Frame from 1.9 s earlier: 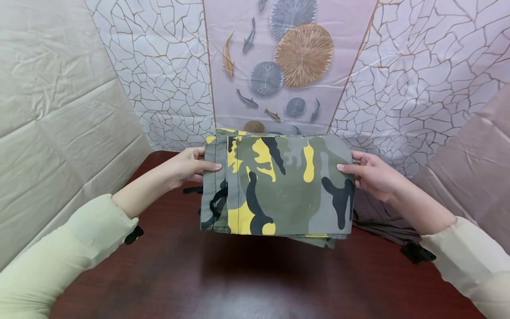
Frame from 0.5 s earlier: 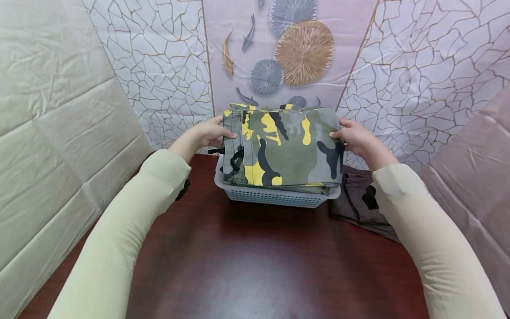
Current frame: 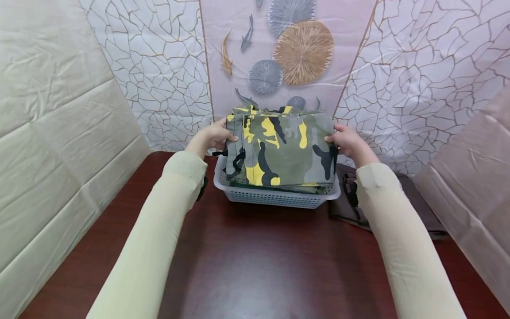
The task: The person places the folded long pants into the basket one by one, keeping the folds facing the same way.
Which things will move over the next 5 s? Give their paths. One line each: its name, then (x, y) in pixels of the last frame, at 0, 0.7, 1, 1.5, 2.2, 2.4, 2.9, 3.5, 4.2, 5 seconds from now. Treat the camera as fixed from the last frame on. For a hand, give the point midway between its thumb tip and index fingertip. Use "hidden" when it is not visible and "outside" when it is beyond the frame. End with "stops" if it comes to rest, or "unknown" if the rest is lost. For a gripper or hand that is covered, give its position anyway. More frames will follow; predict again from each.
folded yellow camouflage pants: (280, 150) (279, 157) (279, 162) (277, 165) stops
left hand: (238, 128) (239, 138) (240, 142) (240, 148) (255, 152) (266, 171) (267, 182) (271, 185) (277, 173) (279, 178)
right hand: (328, 132) (325, 140) (325, 145) (323, 150) (308, 160) (301, 171) (294, 183) (294, 183) (288, 171) unknown

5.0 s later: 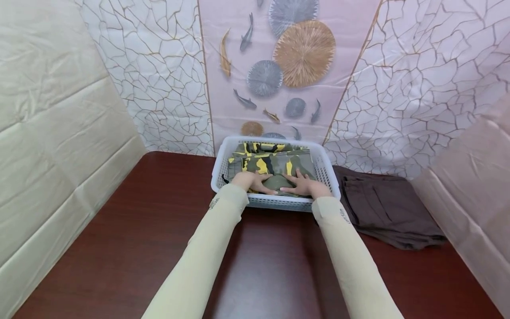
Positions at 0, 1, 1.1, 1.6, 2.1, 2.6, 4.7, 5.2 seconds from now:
folded dark brown pants: (386, 206) (386, 206) (386, 206) (386, 206) (386, 206) (386, 206) (376, 241) (376, 241)
left hand: (279, 183) (265, 168) (262, 166) (253, 169) (250, 170) (249, 173) (245, 179) (245, 180)

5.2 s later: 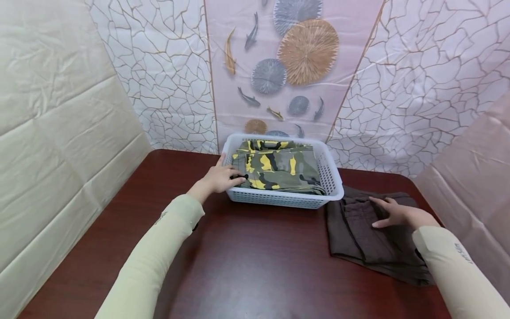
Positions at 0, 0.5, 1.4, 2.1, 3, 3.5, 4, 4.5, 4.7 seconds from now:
folded dark brown pants: (379, 236) (378, 237) (377, 256) (356, 259) (347, 259) (345, 258) (330, 259) (314, 259) (305, 258)
right hand: (375, 211) (370, 215) (364, 234) (341, 239) (361, 251) (357, 253) (343, 254) (327, 251) (320, 250)

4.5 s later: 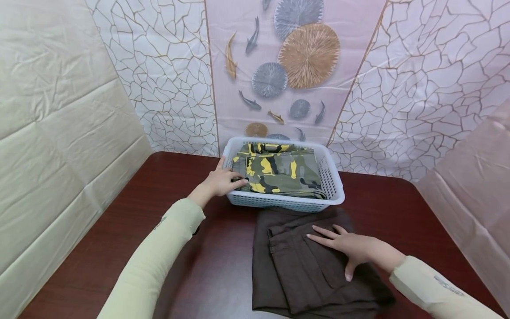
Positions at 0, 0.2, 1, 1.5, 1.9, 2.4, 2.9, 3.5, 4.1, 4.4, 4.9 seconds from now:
folded dark brown pants: (315, 263) (305, 263) (292, 264) stops
left hand: (250, 179) (250, 179) (250, 178) (235, 165) (220, 181) (227, 209) (228, 215) (234, 223) (239, 228) (249, 236) (261, 243)
right hand: (328, 256) (320, 255) (308, 253) (315, 245) (334, 233) (345, 234) (355, 234) (354, 242) (351, 243) (346, 243) (335, 242)

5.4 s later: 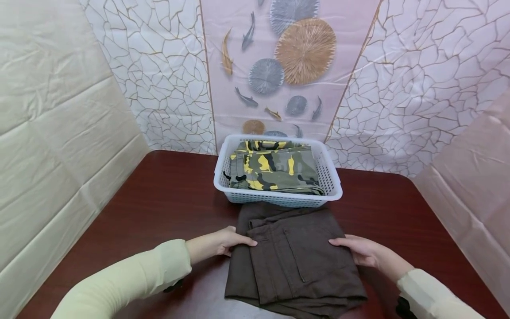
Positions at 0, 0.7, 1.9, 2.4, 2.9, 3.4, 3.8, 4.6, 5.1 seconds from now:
folded dark brown pants: (291, 259) (287, 251) (285, 235) (288, 228) (290, 213) (290, 191) (289, 168) (284, 148) (282, 154)
left hand: (253, 237) (252, 225) (245, 205) (243, 199) (243, 186) (243, 162) (244, 144) (248, 126) (250, 133)
right hand: (330, 238) (332, 230) (339, 212) (343, 203) (347, 188) (341, 161) (335, 140) (328, 125) (325, 136)

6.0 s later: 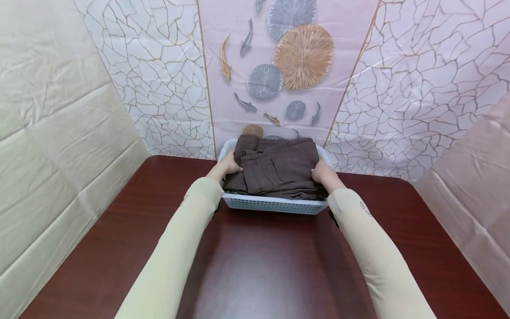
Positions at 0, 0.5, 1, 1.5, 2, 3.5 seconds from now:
left hand: (247, 158) (244, 162) (263, 156) (275, 176) (275, 179) (248, 173)
right hand: (320, 164) (323, 164) (305, 165) (294, 175) (293, 178) (337, 175)

